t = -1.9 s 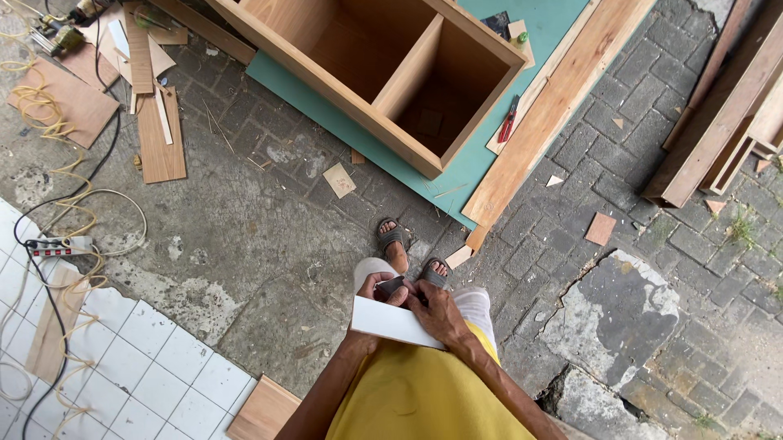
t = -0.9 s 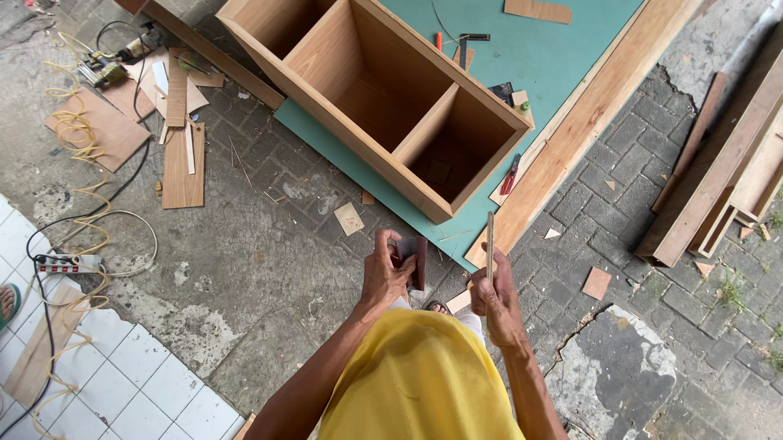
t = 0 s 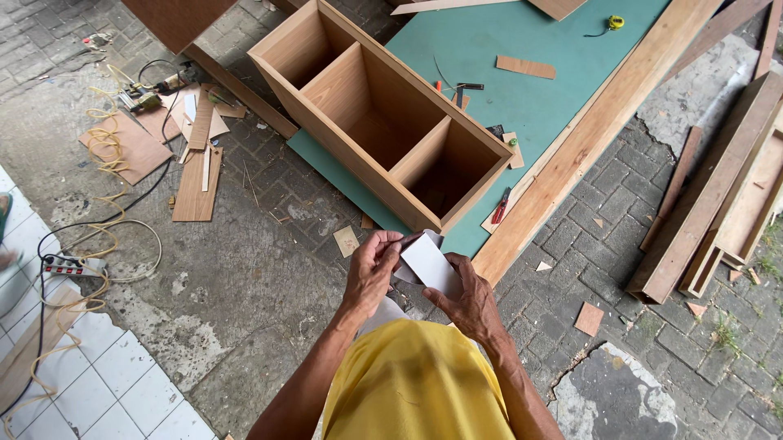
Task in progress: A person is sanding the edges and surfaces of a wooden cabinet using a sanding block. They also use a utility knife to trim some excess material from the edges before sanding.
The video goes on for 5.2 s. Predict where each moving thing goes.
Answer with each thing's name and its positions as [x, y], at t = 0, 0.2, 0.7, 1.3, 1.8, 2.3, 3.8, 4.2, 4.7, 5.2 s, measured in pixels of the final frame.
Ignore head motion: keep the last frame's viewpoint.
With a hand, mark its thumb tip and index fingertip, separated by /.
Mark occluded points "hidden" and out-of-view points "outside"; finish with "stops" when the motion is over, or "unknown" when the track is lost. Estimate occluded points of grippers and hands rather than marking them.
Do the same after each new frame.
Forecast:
small flat wooden block with one white face: [432, 266] [436, 275] [447, 270] [454, 263] [440, 249] [455, 289] [458, 319] [463, 319] [466, 322] [474, 328]
dark reddish piece of sandpaper: [412, 253] [417, 265] [434, 265] [441, 262] [426, 244] [451, 272] [440, 294] [447, 297] [456, 291] [463, 301]
left hand: [395, 247]/[400, 239] [404, 246]/[414, 242] [422, 267]/[429, 240] [429, 259]/[433, 258] [415, 231]/[413, 222] [441, 249]/[443, 239] [440, 322]/[443, 269] [454, 333]/[458, 271] [451, 308]/[451, 261] [467, 312]/[470, 270]
right hand: [428, 294]/[445, 263] [433, 298]/[449, 269] [458, 283]/[458, 269] [449, 285]/[449, 240] [441, 283]/[456, 252] [467, 260]/[471, 238] [481, 274]/[481, 282] [475, 276]/[484, 278] [488, 269]/[490, 281] [493, 274]/[492, 281]

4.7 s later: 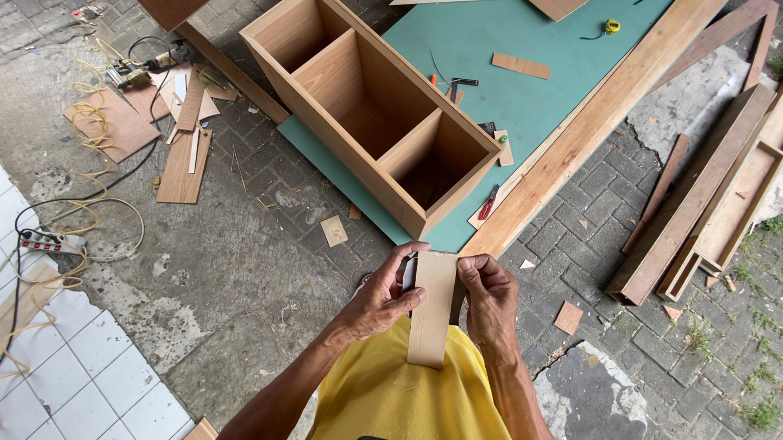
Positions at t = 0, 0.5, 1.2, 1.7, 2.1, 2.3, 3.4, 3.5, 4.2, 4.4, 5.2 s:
small flat wooden block with one white face: [432, 308] [438, 313] [443, 320] [444, 320] [438, 328] [434, 327] [429, 291] [426, 292] [428, 285] [422, 290] [415, 304]
dark reddish piece of sandpaper: [425, 277] [429, 287] [440, 292] [442, 292] [439, 306] [431, 310] [421, 259] [418, 261] [420, 268] [415, 275] [400, 282]
left hand: [419, 294]/[421, 248] [433, 298]/[439, 257] [430, 311]/[442, 257] [437, 313]/[437, 262] [425, 304]/[440, 290] [426, 318]/[434, 285] [428, 260]/[424, 216] [426, 265]/[424, 219] [427, 282]/[421, 235] [421, 279]/[414, 246] [414, 288]/[412, 272]
right hand: [456, 256]/[457, 269] [460, 261]/[459, 268] [471, 273]/[473, 277] [473, 284]/[476, 275] [465, 291]/[466, 286] [456, 290]/[457, 287] [421, 315]/[422, 291] [423, 316]/[424, 290] [423, 318]/[428, 291] [424, 319]/[425, 301] [409, 308]/[409, 305]

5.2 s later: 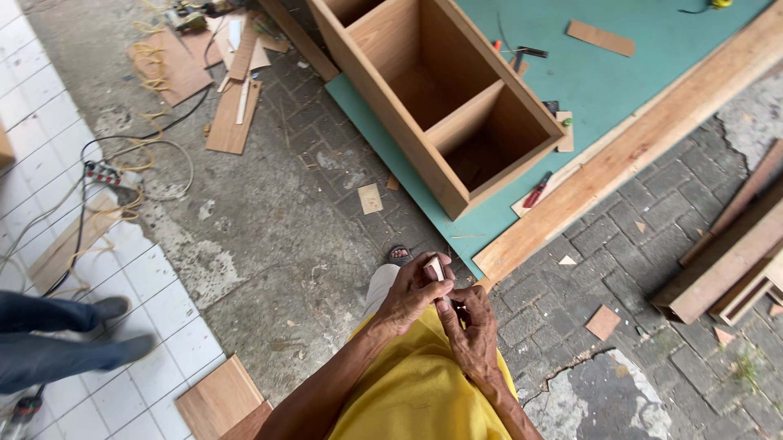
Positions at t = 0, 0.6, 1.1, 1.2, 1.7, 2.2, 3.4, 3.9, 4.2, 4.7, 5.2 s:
small flat wooden block with one white face: [448, 299] [438, 274] [442, 238] [447, 227] [478, 184] [482, 178] [494, 199] [541, 170] [550, 162] [564, 152] [571, 140]
dark reddish piece of sandpaper: [434, 274] [433, 235] [451, 224] [460, 214] [488, 176] [491, 172] [484, 183] [532, 152] [538, 144] [559, 132] [573, 120]
left hand: [449, 282]/[448, 264] [443, 249]/[446, 230] [427, 134]/[423, 127] [436, 119]/[433, 105] [459, 125]/[449, 107] [461, 126]/[452, 106] [459, 130]/[450, 108] [452, 129]/[450, 109] stops
right hand: [441, 302]/[441, 299] [424, 254]/[436, 237] [446, 223]/[456, 229] [454, 211]/[464, 218] [478, 172]/[490, 174] [483, 164]/[493, 162] [479, 188]/[482, 180] [522, 156]/[530, 152] [525, 155]/[530, 148] [548, 136]/[556, 133] [561, 122]/[565, 124]

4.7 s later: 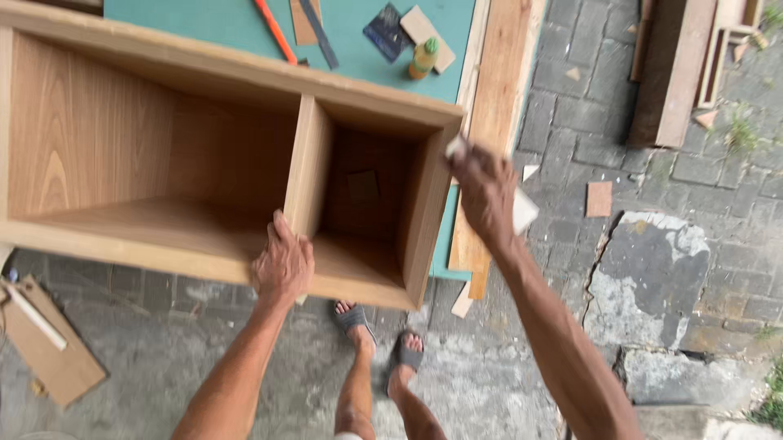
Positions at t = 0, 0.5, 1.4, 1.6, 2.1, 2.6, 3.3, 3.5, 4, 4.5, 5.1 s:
small flat wooden block with one white face: [492, 183] [489, 161] [478, 134] [467, 164] [468, 133] [435, 254] [471, 175] [447, 280] [441, 313] [473, 215] [460, 235]
dark reddish piece of sandpaper: [460, 153] [468, 124] [478, 101] [468, 132] [470, 102] [434, 226] [453, 141] [428, 251] [414, 290] [449, 186] [437, 204]
right hand: [450, 173]/[456, 155] [454, 142]/[459, 134] [458, 113]/[467, 111] [449, 132]/[459, 129] [452, 112]/[465, 105] [423, 222]/[425, 213] [439, 165]/[439, 153] [421, 253]/[417, 240] [414, 284]/[408, 278] [442, 198]/[442, 184] [430, 220]/[424, 211]

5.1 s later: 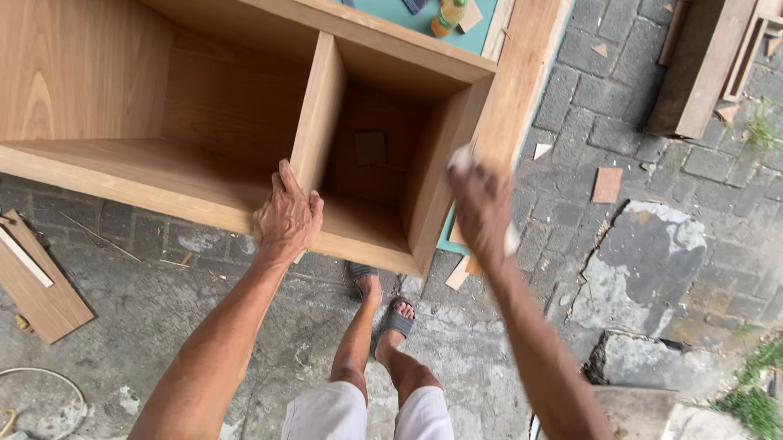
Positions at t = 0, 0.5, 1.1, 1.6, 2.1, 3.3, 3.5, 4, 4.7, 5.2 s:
small flat wooden block with one white face: [483, 202] [468, 253] [352, 323] [280, 293] [386, 323] [394, 325] [295, 296] [381, 318] [371, 321] [319, 291]
dark reddish piece of sandpaper: [462, 165] [444, 221] [364, 298] [285, 252] [406, 288] [410, 288] [301, 252] [402, 282] [392, 285] [342, 256]
left hand: [315, 197]/[286, 163] [317, 201]/[287, 165] [308, 192]/[284, 159] [164, 216]/[188, 189] [156, 212]/[184, 188] [162, 211]/[187, 188] [161, 211]/[188, 188] [162, 211]/[185, 185] [163, 215]/[186, 188] [156, 208]/[181, 184]
right hand: [453, 181]/[448, 171] [437, 233]/[435, 221] [354, 305]/[375, 298] [281, 264]/[290, 252] [384, 278]/[401, 280] [388, 286]/[401, 280] [302, 273]/[293, 243] [388, 283]/[406, 279] [370, 280]/[390, 277] [314, 247]/[331, 247]

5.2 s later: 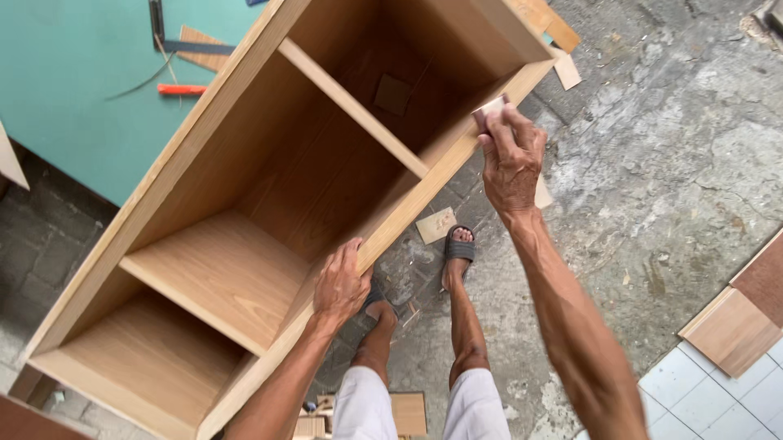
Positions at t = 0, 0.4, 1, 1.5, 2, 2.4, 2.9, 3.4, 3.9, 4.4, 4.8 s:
small flat wooden block with one white face: [516, 153] [480, 188] [419, 260] [437, 246] [456, 226] [367, 305] [398, 229] [397, 214] [293, 317] [302, 317] [417, 209]
dark reddish piece of sandpaper: [494, 114] [455, 154] [399, 228] [403, 222] [417, 207] [332, 284] [380, 260] [411, 257] [314, 353] [329, 349] [435, 241]
left hand: [370, 263]/[359, 235] [334, 320]/[325, 286] [302, 333]/[302, 304] [303, 333]/[303, 303] [306, 328]/[305, 298] [299, 337]/[287, 309] [406, 305]/[394, 292] [402, 248]/[400, 243] [308, 351]/[311, 344] [320, 349]/[323, 343] [429, 242]/[447, 243]
right hand: [471, 138]/[479, 123] [448, 171]/[447, 162] [383, 256]/[381, 241] [424, 214]/[409, 208] [454, 203]/[417, 192] [346, 305]/[334, 290] [405, 268]/[381, 259] [423, 252]/[405, 262] [323, 345]/[311, 353] [335, 334]/[327, 343] [442, 226]/[433, 245]

